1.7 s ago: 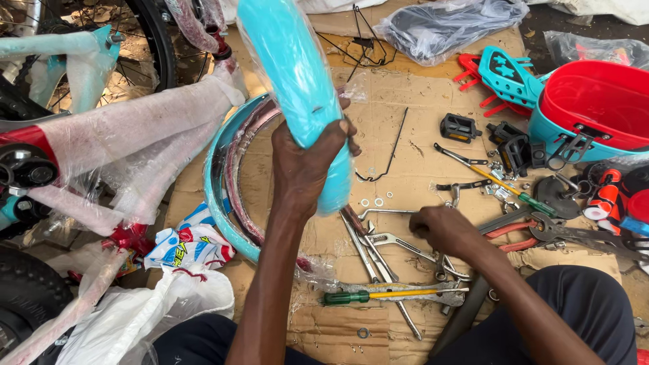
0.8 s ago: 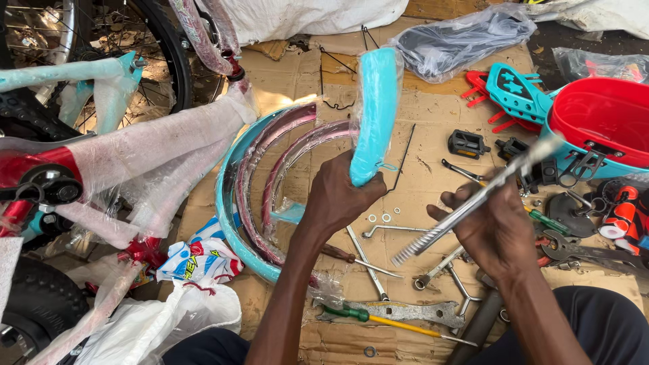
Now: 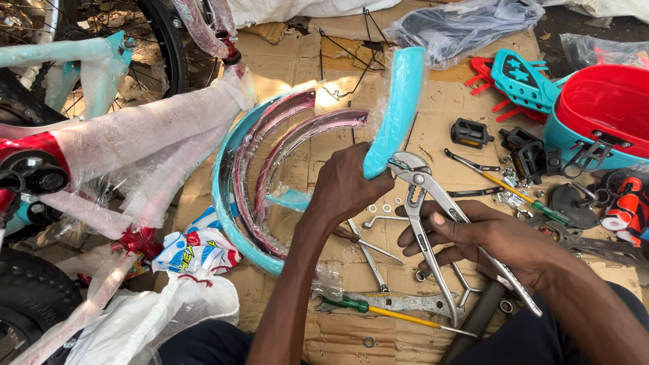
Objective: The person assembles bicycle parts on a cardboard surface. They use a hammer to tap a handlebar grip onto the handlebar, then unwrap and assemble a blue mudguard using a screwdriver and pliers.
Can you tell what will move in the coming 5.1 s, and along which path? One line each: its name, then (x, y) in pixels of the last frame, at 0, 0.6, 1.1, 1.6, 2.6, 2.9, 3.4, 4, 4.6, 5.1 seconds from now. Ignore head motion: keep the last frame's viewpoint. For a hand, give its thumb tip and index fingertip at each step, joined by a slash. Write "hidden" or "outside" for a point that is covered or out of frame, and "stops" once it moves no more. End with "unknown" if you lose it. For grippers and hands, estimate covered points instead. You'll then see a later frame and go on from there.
blue plastic-wrapped mudguard: (390, 132) (393, 132) (301, 125) (415, 138) (360, 161) (355, 159) stops
silver slip-joint pliers: (438, 211) (423, 217) (432, 206) (401, 158) stops
small silver screw: hidden hidden hidden hidden hidden hidden (407, 175) (394, 176) stops
left hand: (388, 176)/(375, 173) (396, 176)/(381, 173) (311, 108)/(317, 91) (395, 159)/(415, 221) (394, 177)/(393, 172) (390, 175)/(387, 170) stops
right hand: (432, 214)/(414, 217) (389, 236)/(400, 246) (413, 211)/(426, 190) (547, 115)/(524, 108) (508, 157)/(503, 152) (505, 164)/(506, 166) (424, 181)/(419, 173) (397, 186)/(391, 170) (398, 186)/(395, 169) (396, 183)/(388, 169)

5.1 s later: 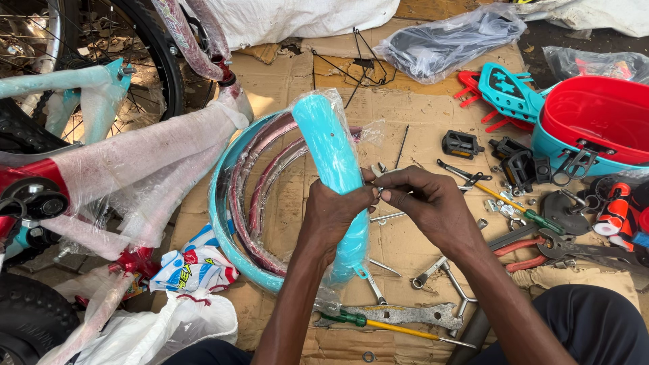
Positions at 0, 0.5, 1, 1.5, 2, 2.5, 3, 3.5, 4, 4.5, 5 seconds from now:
blue plastic-wrapped mudguard: (342, 177) (342, 179) (340, 178) (345, 179) (355, 187) (369, 189) (381, 191) (390, 176) (341, 231) (360, 270) (357, 274)
small silver screw: (380, 191) (382, 189) (381, 186) (390, 187) (388, 171) (385, 150) hidden hidden hidden hidden hidden
left hand: (379, 193)/(374, 180) (379, 192)/(374, 177) (375, 191)/(372, 178) (383, 182)/(377, 184) (386, 199)/(387, 205) (395, 202)/(394, 213) (406, 209)/(402, 221) (394, 209)/(372, 143) (342, 183)/(342, 141) (379, 215)/(378, 210) (375, 222)/(370, 222)
right hand: (383, 196)/(375, 183) (388, 192)/(386, 189) (388, 184)/(368, 182) (392, 205)/(391, 207) (401, 213)/(402, 211) (394, 154)/(390, 144) (396, 157)/(396, 152) (397, 150)/(397, 143) (374, 147)/(389, 109) (386, 192)/(386, 169) (378, 223)/(371, 213)

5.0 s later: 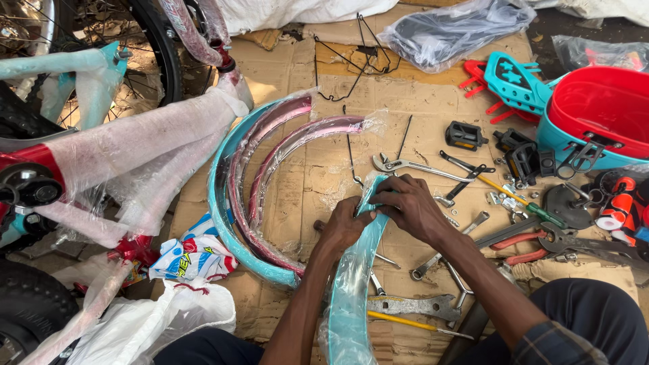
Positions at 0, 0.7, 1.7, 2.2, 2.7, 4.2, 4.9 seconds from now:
blue plastic-wrapped mudguard: (356, 266) (347, 267) (350, 266) (327, 255) (330, 254) (330, 260) (335, 264)
black wire mudguard stay: (358, 180) (358, 180) (358, 180) (365, 184) (397, 146) (385, 182) (353, 205)
left hand: (374, 214)/(369, 214) (375, 214)/(367, 214) (374, 216)/(368, 215) (325, 189)/(328, 185) (343, 202)/(344, 202) (337, 206)/(344, 195) (350, 207)/(349, 208)
right hand: (378, 215)/(371, 205) (383, 209)/(378, 203) (379, 210)/(374, 203) (372, 179)/(370, 176) (415, 171)/(411, 172) (449, 133)/(453, 137) (413, 169)/(413, 171)

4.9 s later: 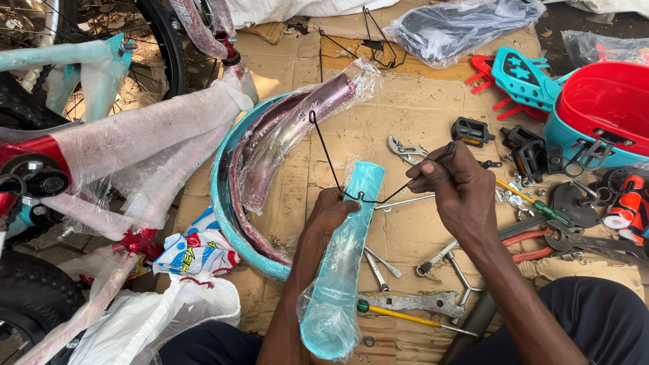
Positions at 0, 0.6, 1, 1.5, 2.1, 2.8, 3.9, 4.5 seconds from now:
right hand: (425, 164)/(424, 166) (388, 217)/(384, 210) (387, 216)/(385, 207) (375, 201)/(370, 194) (370, 208)/(371, 197) (373, 208)/(373, 195) (371, 201)/(370, 195) (368, 196)/(367, 185)

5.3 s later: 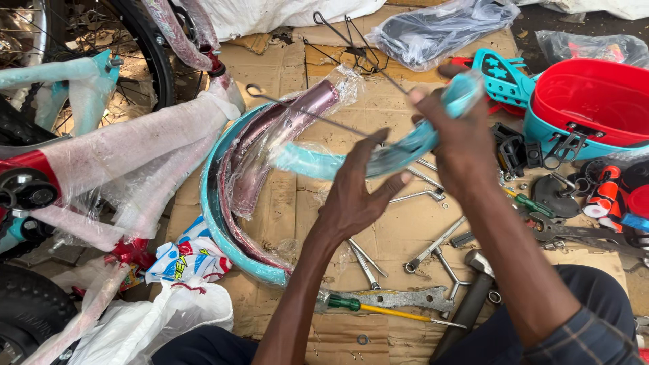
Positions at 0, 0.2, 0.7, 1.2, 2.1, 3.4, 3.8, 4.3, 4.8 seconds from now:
blue plastic-wrapped mudguard: (390, 158) (379, 159) (340, 141) (349, 127) (350, 143) (359, 142) (366, 147) (366, 156) (369, 147)
long yellow screwdriver with green handle: (389, 311) (389, 311) (389, 311) (371, 306) (431, 210) (439, 232) (443, 244) (439, 251) (439, 241)
black wire mudguard stay: (383, 140) (366, 151) (317, 144) (323, 130) (316, 141) (324, 139) (330, 145) (330, 151) (333, 143)
small silver screw: hidden hidden (354, 137) (363, 123) (364, 152) (371, 150) (378, 159) (376, 167) (379, 159)
left hand: (409, 178)/(384, 134) (377, 169)/(367, 134) (355, 162)/(351, 132) (358, 146)/(285, 107) (372, 158)/(366, 142) (381, 153)/(370, 148) (383, 166)/(380, 155) (381, 175)/(376, 161) (384, 167)/(382, 148)
right hand: (415, 97)/(442, 75) (361, 139)/(396, 115) (382, 167)/(393, 165) (382, 316)/(372, 300) (475, 259)/(461, 229) (482, 307)/(481, 275) (488, 316)/(488, 287) (481, 311)/(487, 291) (474, 314)/(483, 279)

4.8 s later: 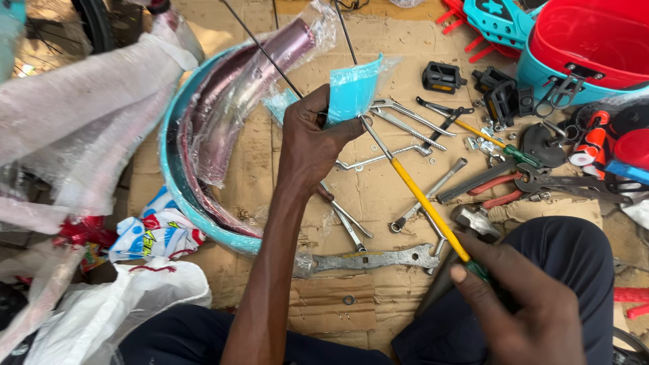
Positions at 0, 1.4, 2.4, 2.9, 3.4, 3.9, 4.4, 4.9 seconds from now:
blue plastic-wrapped mudguard: (347, 101) (354, 116) (347, 117) (349, 108) (358, 107) (360, 90) (345, 98) (427, 120)
long yellow screwdriver with green handle: (428, 208) (426, 227) (420, 227) (421, 223) (410, 223) (344, 240) stops
black wire mudguard stay: (303, 97) (313, 110) (306, 113) (308, 105) (315, 104) (292, 74) (277, 114) (343, 153)
small silver screw: (359, 115) (364, 127) (360, 129) (360, 121) (363, 101) (366, 78) (335, 57) hidden
left hand: (365, 124)/(363, 102) (375, 138)/(370, 122) (366, 136)/(364, 115) (373, 129)/(367, 106) (381, 130)/(370, 117) (306, 71)/(339, 55) (236, 88)/(323, 57) (404, 135)/(375, 81)
right hand: (464, 282)/(474, 246) (478, 285)/(455, 268) (458, 283)/(451, 273) (472, 281)/(439, 280) (412, 244)/(411, 231) (344, 164)/(378, 125) (348, 197)/(363, 157) (370, 211)/(380, 181)

